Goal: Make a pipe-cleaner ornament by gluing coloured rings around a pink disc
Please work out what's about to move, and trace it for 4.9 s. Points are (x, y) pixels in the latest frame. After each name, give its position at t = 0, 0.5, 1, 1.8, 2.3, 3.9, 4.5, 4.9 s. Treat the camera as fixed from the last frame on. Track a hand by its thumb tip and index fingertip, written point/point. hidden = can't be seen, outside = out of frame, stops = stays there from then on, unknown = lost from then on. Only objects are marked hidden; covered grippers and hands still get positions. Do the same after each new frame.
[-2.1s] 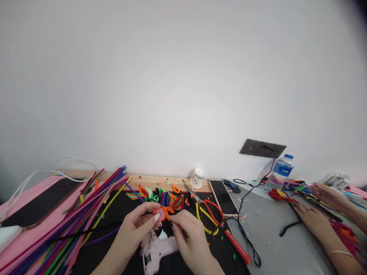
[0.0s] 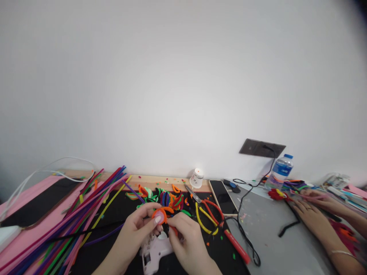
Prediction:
pink disc with orange pipe-cleaner ring: (159, 217) (159, 217) (159, 219) (159, 219) (159, 219) (159, 221) (142, 202) (137, 199)
pale pink hot glue gun: (155, 251) (155, 251) (155, 251) (155, 251) (155, 251) (155, 251) (153, 251) (166, 228)
left hand: (163, 216)/(162, 209) (161, 218)/(162, 209) (162, 219)/(165, 210) (165, 220)/(165, 211) (164, 220)/(166, 212) (164, 219)/(164, 216) (145, 200)/(141, 195) (140, 197)/(137, 191)
right hand: (172, 229)/(162, 229) (172, 228)/(162, 229) (173, 227)/(163, 229) (173, 225)/(163, 227) (173, 226)/(163, 227) (178, 219)/(167, 220) (175, 259)/(160, 233) (171, 236)/(167, 230)

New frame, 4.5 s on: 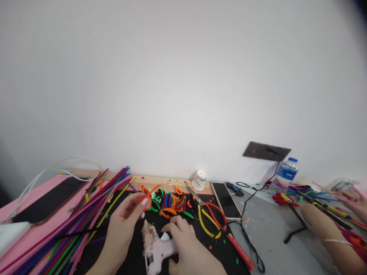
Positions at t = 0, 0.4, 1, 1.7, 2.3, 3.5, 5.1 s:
pink disc with orange pipe-cleaner ring: (146, 202) (141, 199) (152, 209) (152, 208) (150, 206) (148, 205) (147, 203)
pale pink hot glue gun: (156, 251) (169, 229) (184, 213) (185, 212) (184, 213) (182, 215) (180, 218)
left hand: (148, 201)/(145, 195) (145, 197)/(141, 191) (156, 206)/(154, 203) (155, 205)/(153, 202) (153, 203)/(150, 199) (152, 202)/(149, 197) (148, 200)/(146, 195)
right hand: (178, 261)/(163, 235) (174, 238)/(170, 232) (176, 221)/(180, 216) (177, 220)/(180, 217) (177, 222)/(180, 219) (175, 223)/(179, 220) (173, 228)/(172, 224)

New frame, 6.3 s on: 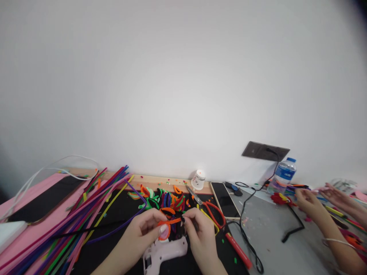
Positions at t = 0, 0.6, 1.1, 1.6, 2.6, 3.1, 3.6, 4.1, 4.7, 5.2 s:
pink disc with orange pipe-cleaner ring: (164, 230) (163, 229) (163, 229) (162, 224) (162, 223) (161, 222) (160, 219) stops
left hand: (169, 226)/(166, 226) (168, 225)/(164, 224) (167, 222)/(164, 222) (166, 220)/(163, 218) (166, 218)/(163, 215) stops
right hand: (186, 218)/(183, 226) (185, 215)/(186, 224) (185, 214)/(188, 227) (187, 213)/(189, 218) (184, 219)/(182, 223) (182, 221)/(179, 226) (179, 223)/(175, 229) (176, 226)/(174, 230) (174, 228)/(172, 233) (173, 229)/(172, 234)

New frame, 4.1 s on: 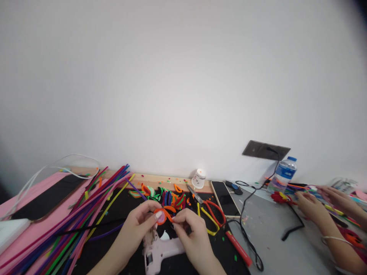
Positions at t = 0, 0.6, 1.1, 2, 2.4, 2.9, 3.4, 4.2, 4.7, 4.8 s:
left hand: (163, 212)/(161, 211) (163, 212)/(162, 211) (164, 214)/(163, 210) (165, 214)/(163, 203) (166, 215)/(164, 204) (167, 216)/(167, 206) (167, 218)/(167, 212) (168, 218)/(166, 215) (168, 218)/(166, 213) (167, 218)/(166, 211)
right hand: (176, 224)/(174, 228) (174, 226)/(172, 230) (173, 227)/(172, 232) (174, 225)/(173, 232) (172, 225)/(172, 234) (171, 226)/(172, 235) (172, 226)/(172, 234) (172, 224)/(170, 232) (168, 223)/(172, 230) (168, 223)/(172, 230)

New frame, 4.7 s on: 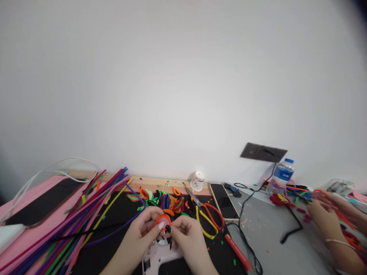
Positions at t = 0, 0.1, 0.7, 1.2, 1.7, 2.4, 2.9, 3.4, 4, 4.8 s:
pink disc with orange pipe-cleaner ring: (163, 223) (164, 223) (165, 221) (168, 217) (168, 217) (164, 228) (164, 227) (163, 229) (163, 231) (157, 218)
left hand: (166, 222)/(164, 217) (165, 222)/(164, 214) (160, 218)/(161, 207) (147, 206)/(152, 206) (148, 204)/(143, 220) (163, 226)/(170, 223) (166, 226)/(167, 224) (168, 227)/(165, 225) (168, 229)/(166, 227) (161, 215)/(159, 213)
right hand: (166, 227)/(170, 235) (166, 227)/(170, 234) (168, 225)/(173, 230) (171, 220)/(175, 227) (171, 220)/(175, 227) (169, 232)/(171, 233) (170, 228)/(173, 229) (175, 226)/(173, 228) (175, 227)/(173, 227) (174, 232)/(172, 222)

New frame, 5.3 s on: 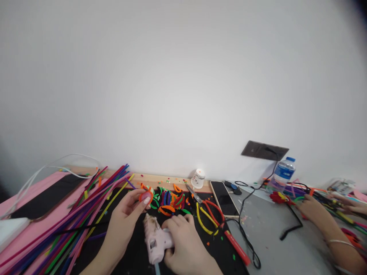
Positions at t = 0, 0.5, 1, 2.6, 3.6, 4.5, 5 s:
pink disc with orange pipe-cleaner ring: (146, 199) (149, 200) (153, 205) (145, 198) (164, 223) stops
pale pink hot glue gun: (155, 241) (186, 209) (185, 210) hidden (155, 246) stops
left hand: (150, 198)/(146, 192) (152, 200)/(149, 195) (155, 202)/(153, 199) (148, 197)/(145, 192) (168, 224)/(168, 220) stops
right hand: (170, 250)/(163, 233) (175, 218)/(175, 211) (175, 218)/(173, 212) unknown

